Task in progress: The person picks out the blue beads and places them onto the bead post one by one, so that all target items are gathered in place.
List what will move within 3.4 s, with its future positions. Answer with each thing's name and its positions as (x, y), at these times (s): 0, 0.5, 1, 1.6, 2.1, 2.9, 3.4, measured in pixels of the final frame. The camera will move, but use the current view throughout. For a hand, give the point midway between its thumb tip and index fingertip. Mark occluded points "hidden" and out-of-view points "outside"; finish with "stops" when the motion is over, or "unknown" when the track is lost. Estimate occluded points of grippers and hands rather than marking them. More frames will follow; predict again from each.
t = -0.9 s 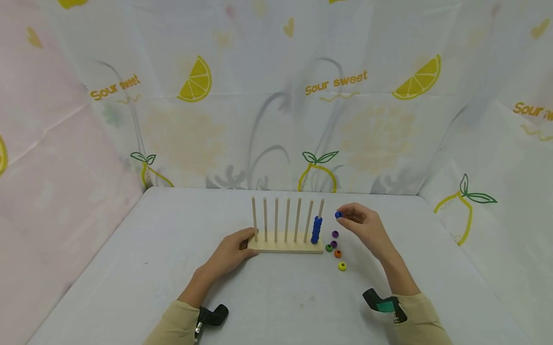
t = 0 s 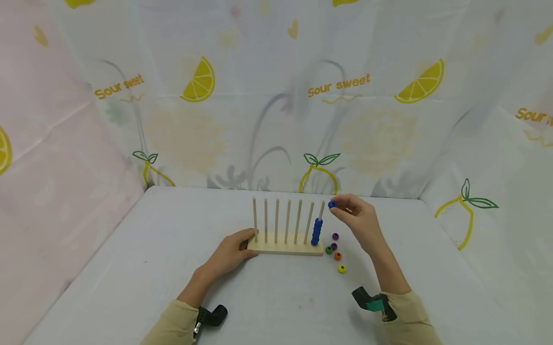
blue bead: (332, 204) (332, 201) (326, 200) (323, 202) (321, 206) (319, 215) (319, 218)
right hand: (327, 206) (327, 203) (322, 202) (319, 203) (318, 208) (316, 216) (316, 219)

